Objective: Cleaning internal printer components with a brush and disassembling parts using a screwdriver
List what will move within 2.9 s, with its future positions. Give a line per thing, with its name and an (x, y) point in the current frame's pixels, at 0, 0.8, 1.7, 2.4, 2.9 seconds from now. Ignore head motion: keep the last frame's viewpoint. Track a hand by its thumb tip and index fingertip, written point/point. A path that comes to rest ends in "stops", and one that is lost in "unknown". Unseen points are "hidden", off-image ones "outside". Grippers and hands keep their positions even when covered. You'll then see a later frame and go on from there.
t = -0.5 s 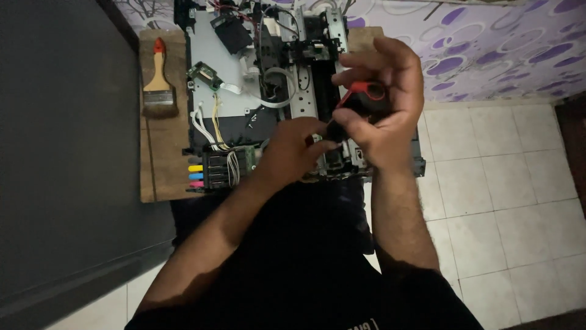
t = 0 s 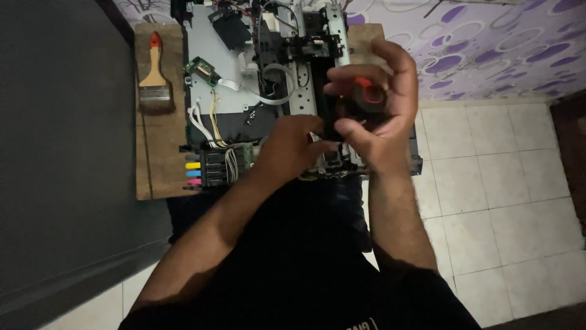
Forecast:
black and red screwdriver: (357, 105) (364, 110) (373, 111) (441, 135) (445, 142)
left hand: (336, 146)/(330, 142) (330, 146)/(325, 144) (315, 141)/(311, 146) (249, 122)/(264, 116) (269, 112)/(264, 84)
right hand: (338, 116)/(374, 48) (335, 107)/(363, 63) (368, 115)/(389, 70) (453, 140)/(480, 102) (454, 151)/(478, 108)

